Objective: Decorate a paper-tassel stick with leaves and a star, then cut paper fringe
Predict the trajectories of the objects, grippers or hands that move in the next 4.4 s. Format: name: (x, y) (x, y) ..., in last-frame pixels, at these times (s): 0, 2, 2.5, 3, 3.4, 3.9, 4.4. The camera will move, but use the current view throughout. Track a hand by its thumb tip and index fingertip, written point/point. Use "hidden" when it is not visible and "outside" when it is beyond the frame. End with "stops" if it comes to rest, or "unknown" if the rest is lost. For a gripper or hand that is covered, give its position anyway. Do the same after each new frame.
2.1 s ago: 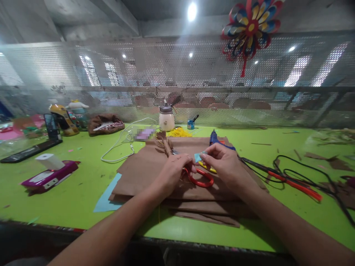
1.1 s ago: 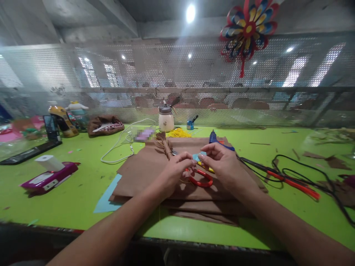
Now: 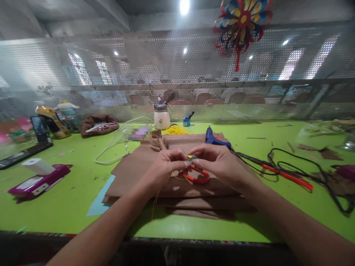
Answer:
light blue paper star piece: (189, 161) (192, 158) (190, 157) (195, 161) (193, 153) (193, 155) (170, 135)
red and yellow scissors: (193, 170) (193, 170) (193, 170) (193, 170) (193, 170) (193, 170) (187, 161)
left hand: (191, 164)/(189, 165) (194, 158)/(189, 160) (192, 157)/(186, 160) (195, 163)/(190, 174) (192, 157)/(189, 167) (192, 163)/(189, 169) (175, 144)/(175, 146)

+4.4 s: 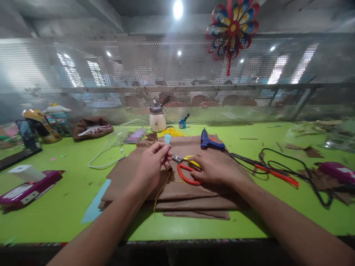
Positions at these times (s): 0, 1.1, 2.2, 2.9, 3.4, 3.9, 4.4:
red and yellow scissors: (184, 165) (194, 163) (191, 170) stops
left hand: (172, 148)/(172, 150) (164, 144)/(166, 150) (167, 147)/(168, 154) (167, 148)/(168, 154) (167, 147)/(169, 154) (166, 147)/(168, 155) (166, 149)/(166, 158)
right hand: (195, 171)/(196, 170) (184, 169)/(185, 163) (184, 178)/(179, 167) (184, 177)/(177, 164) unknown

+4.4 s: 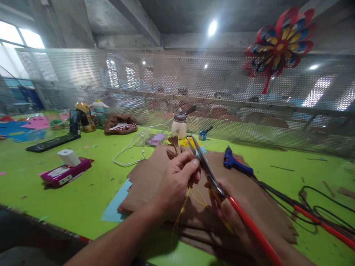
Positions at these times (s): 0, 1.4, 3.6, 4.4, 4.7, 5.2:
light blue paper star piece: (200, 152) (199, 154) (209, 162) (223, 183) (223, 182) (221, 180)
red and yellow scissors: (224, 194) (226, 193) hidden (239, 203) stops
left hand: (199, 162)/(198, 172) (197, 161)/(194, 173) (212, 168)/(211, 177) (225, 189)/(222, 200) (224, 187)/(221, 201) (220, 182)/(218, 196)

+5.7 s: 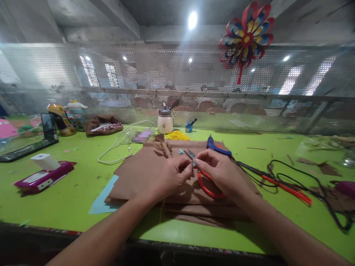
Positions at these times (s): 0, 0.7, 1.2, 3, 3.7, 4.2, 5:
left hand: (193, 167)/(194, 174) (191, 159)/(191, 167) (193, 161)/(192, 168) (192, 160)/(189, 152) (200, 165)/(197, 173) (194, 164)/(194, 167) (190, 160)/(190, 164)
right hand: (196, 163)/(196, 164) (195, 165)/(193, 156) (192, 167)/(194, 163) unknown

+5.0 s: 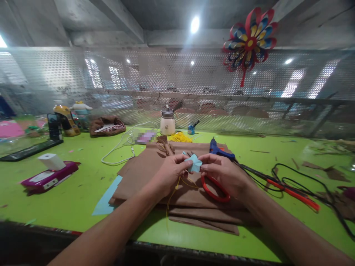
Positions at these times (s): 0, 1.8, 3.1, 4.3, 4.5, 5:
light blue paper star piece: (195, 164) (209, 166) (178, 155) (178, 155) (178, 155) (190, 167)
brown paper-tassel stick: (168, 149) (173, 148) (167, 141) (172, 142) (177, 145) (186, 147)
left hand: (194, 162)/(194, 166) (176, 152)/(175, 153) (180, 154)/(172, 149) (184, 155)/(178, 150) (188, 159)/(183, 152) (195, 166)/(194, 156)
right hand: (202, 168)/(198, 163) (203, 164)/(206, 168) (203, 153)/(203, 157) unknown

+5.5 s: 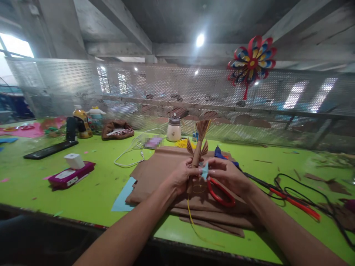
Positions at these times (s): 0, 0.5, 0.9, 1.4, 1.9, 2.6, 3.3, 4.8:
light blue paper star piece: (205, 172) (207, 171) (212, 165) (203, 160) stops
brown paper-tassel stick: (196, 155) (198, 156) (197, 154) (187, 154) (187, 149) (190, 150) stops
left hand: (206, 172)/(205, 163) (205, 167)/(205, 164) (207, 172)/(203, 168) (198, 164)/(193, 163) (199, 161)/(193, 161) (202, 164)/(197, 165) stops
right hand: (210, 174)/(206, 168) (207, 168)/(207, 171) (212, 158)/(210, 162) (225, 165)/(220, 159) unknown

